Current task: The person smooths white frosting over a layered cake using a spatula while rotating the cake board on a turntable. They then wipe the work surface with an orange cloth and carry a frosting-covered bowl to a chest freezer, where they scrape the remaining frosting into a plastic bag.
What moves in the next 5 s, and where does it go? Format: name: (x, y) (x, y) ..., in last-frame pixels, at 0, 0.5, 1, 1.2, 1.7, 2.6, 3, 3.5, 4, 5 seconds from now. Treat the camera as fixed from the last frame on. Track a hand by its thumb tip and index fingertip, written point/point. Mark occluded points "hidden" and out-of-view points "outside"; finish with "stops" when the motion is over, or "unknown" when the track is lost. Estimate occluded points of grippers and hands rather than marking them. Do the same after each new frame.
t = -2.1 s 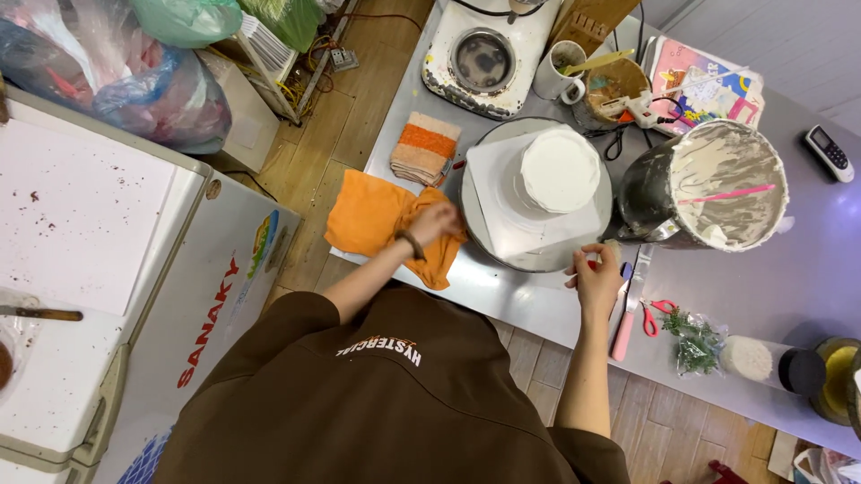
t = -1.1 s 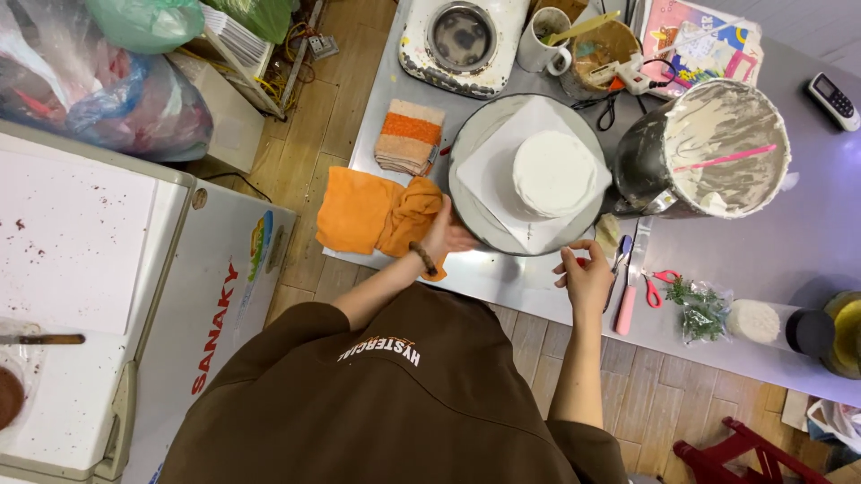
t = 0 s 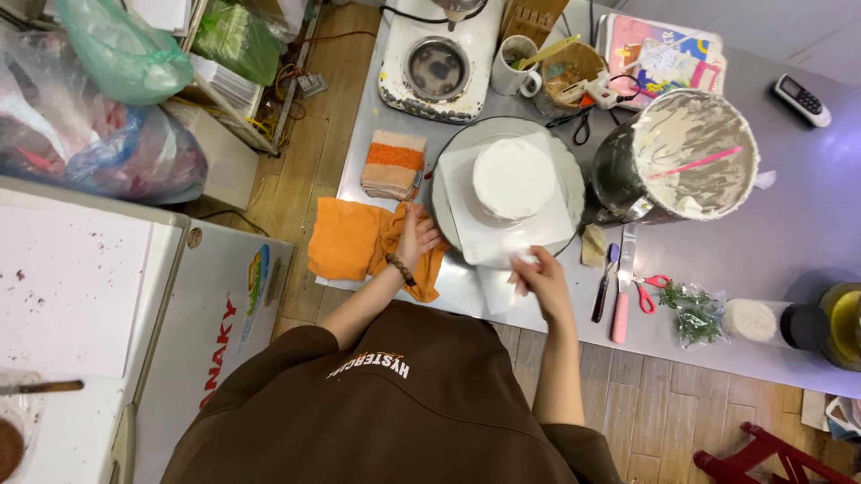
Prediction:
white frosted cake on square board: (511, 181) (507, 192) (533, 193) (532, 193) (519, 198) (525, 193) (522, 194) (526, 197) (531, 202) (509, 184)
round grey cake turntable: (509, 192) (498, 195) (524, 206) (523, 206) (513, 206) (511, 210) (508, 210) (507, 209) (510, 208) (488, 188)
clear plastic scraper sheet: (503, 282) (637, 239) (617, 239) (608, 239) (518, 180) (533, 189) (531, 157) (534, 157) (541, 161) (545, 217)
left hand: (404, 207)/(419, 204) (427, 224)/(444, 234) (429, 199)/(437, 201) (436, 212)/(444, 213) (443, 236)/(456, 246) (426, 222)/(422, 212) (417, 207)/(413, 197) (431, 230)/(431, 236) (419, 211)/(423, 210) (421, 227)/(426, 235)
right hand: (520, 260)/(522, 256) (620, 256)/(629, 224) (644, 304)/(661, 296) (623, 265)/(628, 239) (536, 197)/(516, 182) (571, 214)/(537, 199) (544, 174)/(518, 158) (557, 178)/(528, 163) (571, 189)/(538, 168) (544, 244)/(554, 228)

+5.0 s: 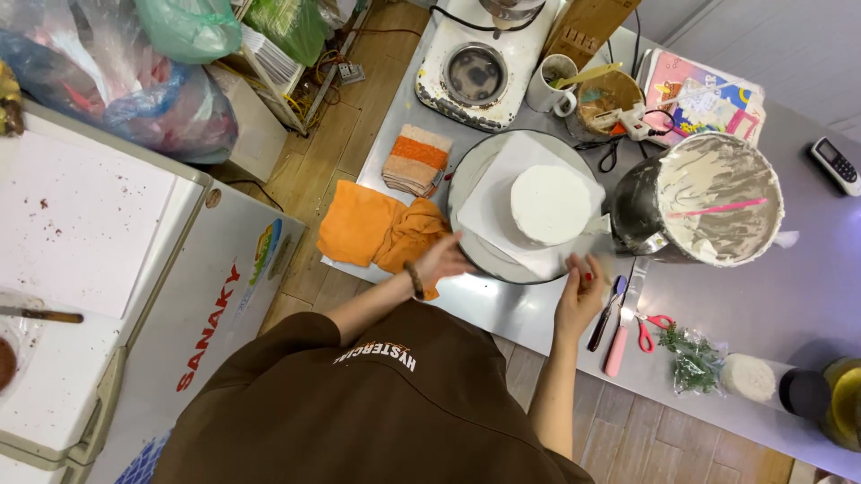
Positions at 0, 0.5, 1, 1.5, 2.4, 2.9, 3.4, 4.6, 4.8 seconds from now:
white frosted cake on square board: (548, 206) (535, 188) (528, 195) (547, 211) (528, 211) (505, 210) (505, 210) (547, 188) (552, 185)
round grey cake turntable: (525, 207) (517, 207) (523, 205) (529, 212) (522, 231) (501, 222) (501, 222) (538, 205) (542, 203)
clear plastic scraper sheet: (583, 242) (546, 244) (533, 260) (547, 275) (539, 274) (792, 306) (722, 280) (759, 306) (766, 312)
left hand: (457, 234)/(457, 243) (419, 213)/(440, 226) (414, 201)/(441, 211) (430, 213)/(451, 224) (437, 241)/(460, 245) (470, 274)/(474, 270) (479, 270)/(488, 266) (481, 230)/(488, 232) (490, 228)/(484, 230)
right hand: (577, 269)/(591, 255) (535, 265)/(546, 246) (522, 272)/(532, 255) (533, 292)/(545, 276) (532, 306)/(543, 288) (755, 320)/(777, 311) (721, 296)/(726, 287) (721, 352)/(732, 342) (769, 342)/(770, 338)

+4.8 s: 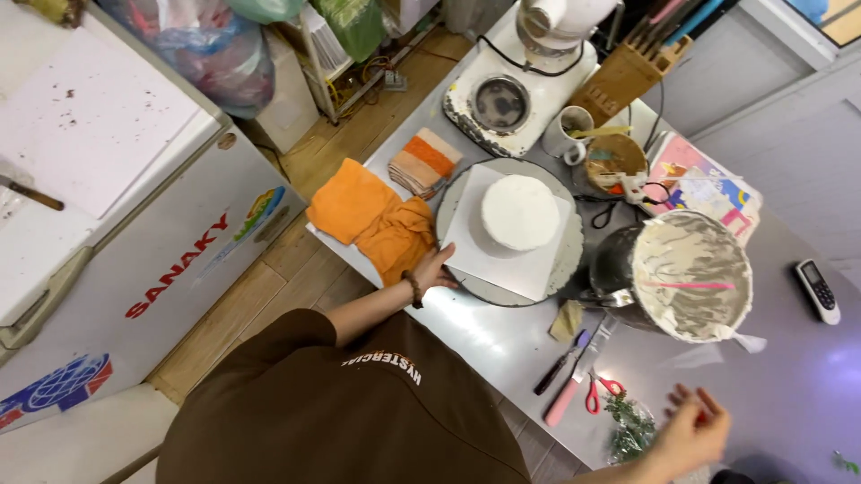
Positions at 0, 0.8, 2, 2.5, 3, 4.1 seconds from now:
white frosted cake on square board: (518, 215) (478, 260) (484, 252) (466, 227) (463, 231) (438, 206)
round grey cake turntable: (509, 233) (473, 273) (465, 261) (450, 234) (446, 237) (432, 220)
clear plastic scraper sheet: (696, 366) (510, 252) (520, 259) (520, 228) (543, 264) (448, 322)
pink-handled icing spatula: (579, 374) (579, 374) (579, 374) (579, 374) (579, 374) (549, 312)
left hand: (450, 244)/(448, 248) (413, 276)/(416, 287) (386, 224)/(402, 237) (370, 217)/(392, 228) (366, 223)/(390, 228) (398, 235)/(396, 223)
right hand: (694, 396)/(696, 393) (491, 275)/(493, 245) (501, 266)/(490, 256) (509, 248)/(484, 234) (563, 284)/(552, 276) (518, 321)/(542, 315)

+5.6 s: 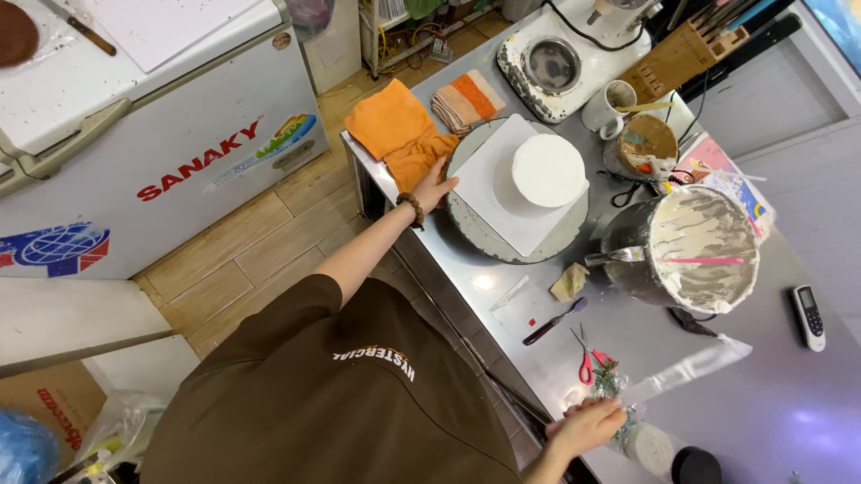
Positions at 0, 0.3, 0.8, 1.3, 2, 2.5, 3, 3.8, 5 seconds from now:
white frosted cake on square board: (543, 175) (543, 175) (536, 173) (524, 166) (537, 177) (533, 176) (538, 197) (544, 193) (526, 169)
round grey cake turntable: (518, 191) (518, 191) (513, 191) (509, 187) (519, 194) (516, 196) (525, 211) (532, 204) (514, 183)
pink-handled icing spatula: (659, 382) (552, 286) (503, 258) (484, 249) (551, 329) (540, 242) (476, 143) (443, 186) (453, 179)
left hand: (458, 177)/(452, 161) (467, 189)/(464, 154) (465, 189)/(470, 161) (465, 193)/(467, 164) (467, 189)/(475, 162) (469, 214)/(461, 206) (519, 266)/(523, 267) (491, 217)/(486, 214) (396, 162)/(441, 156)
right hand: (612, 396)/(596, 400) (550, 313)/(551, 323) (528, 269)/(525, 279) (514, 265)/(513, 275) (569, 369)/(565, 370) (675, 274)/(673, 243) (557, 127)/(562, 124) (562, 175)/(562, 176) (554, 184)/(556, 190)

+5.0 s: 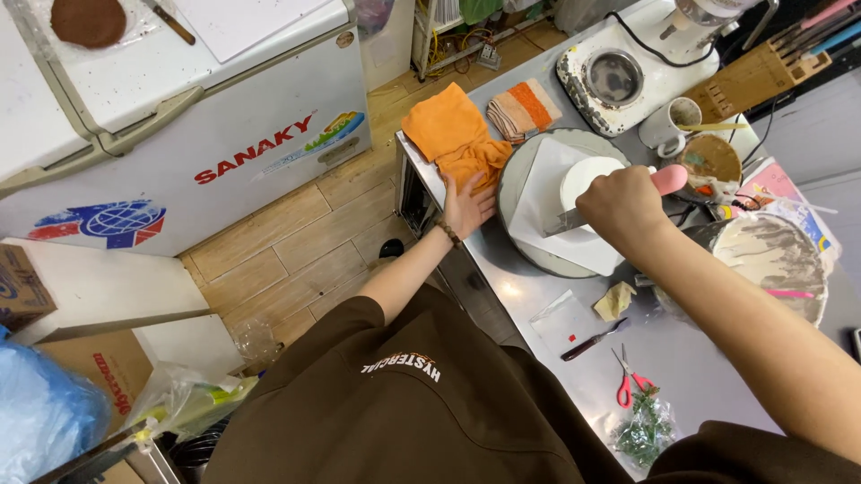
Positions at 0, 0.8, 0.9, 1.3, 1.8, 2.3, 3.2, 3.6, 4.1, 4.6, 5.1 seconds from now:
white frosted cake on square board: (584, 192) (580, 189) (583, 191) (594, 194) (605, 200) (592, 206) (584, 180) stops
pink-handled icing spatula: (592, 211) (607, 203) (606, 204) (613, 201) (637, 222) (818, 299) (792, 355) (638, 390) (640, 351) (657, 356) (604, 327)
left hand: (442, 172)/(483, 169) (468, 186)/(495, 205) (456, 177)/(495, 190) (475, 189)/(504, 208) (486, 189)/(505, 211) (492, 205)/(506, 222) (478, 194)/(491, 201) (491, 202)/(501, 207) (489, 195)/(495, 191) (477, 219)/(479, 196) (469, 155)/(456, 152)
right hand: (611, 209)/(614, 215) (613, 211)/(612, 216) (614, 208)/(615, 214) (625, 202)/(625, 207) (641, 225)/(639, 229) (752, 350)/(775, 338) (695, 357)/(680, 358) (593, 388)/(585, 388) (590, 356)/(631, 363) (628, 363)/(647, 367) (519, 320)/(525, 310)

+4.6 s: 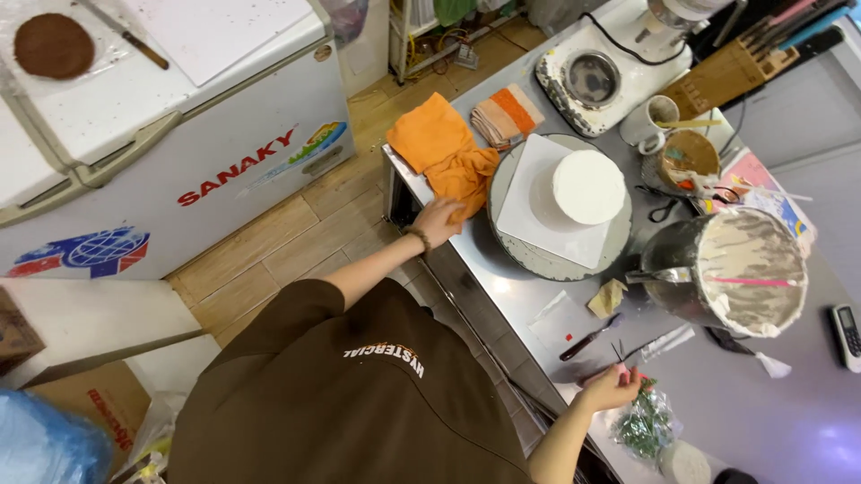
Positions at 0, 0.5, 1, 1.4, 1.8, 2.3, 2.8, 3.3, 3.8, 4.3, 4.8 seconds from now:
white frosted cake on square board: (581, 190) (581, 190) (581, 190) (581, 190) (581, 190) (581, 190) (556, 180) (564, 166) (568, 172) (572, 184) (568, 175)
round grey cake turntable: (560, 207) (560, 207) (560, 207) (560, 207) (560, 207) (560, 207) (538, 198) (544, 183) (553, 182) (556, 191) (546, 178)
pink-handled icing spatula: (638, 358) (568, 332) stops
crumpled orange cloth: (461, 180) (451, 187) (410, 177) (365, 243) (436, 257) (534, 293) (555, 253) (509, 256) (539, 257) (519, 271) (513, 257)
left hand: (461, 226)/(462, 203) (450, 162)/(438, 159) (414, 159)/(429, 160) (397, 200)/(397, 203) (422, 221)/(416, 210) (490, 274)/(493, 247) (470, 280)/(484, 226) (495, 282)/(509, 240) (489, 247)/(485, 211) (493, 242)/(492, 226) (494, 266)/(493, 220)
right hand: (618, 365)/(637, 368) (505, 325)/(511, 315) (474, 262)/(479, 244) (406, 266)/(399, 238) (483, 288)/(479, 271) (595, 291)/(584, 271) (574, 229)/(578, 218) (524, 246)/(520, 225) (563, 235)/(556, 224) (542, 260)/(541, 240) (543, 238)/(539, 225)

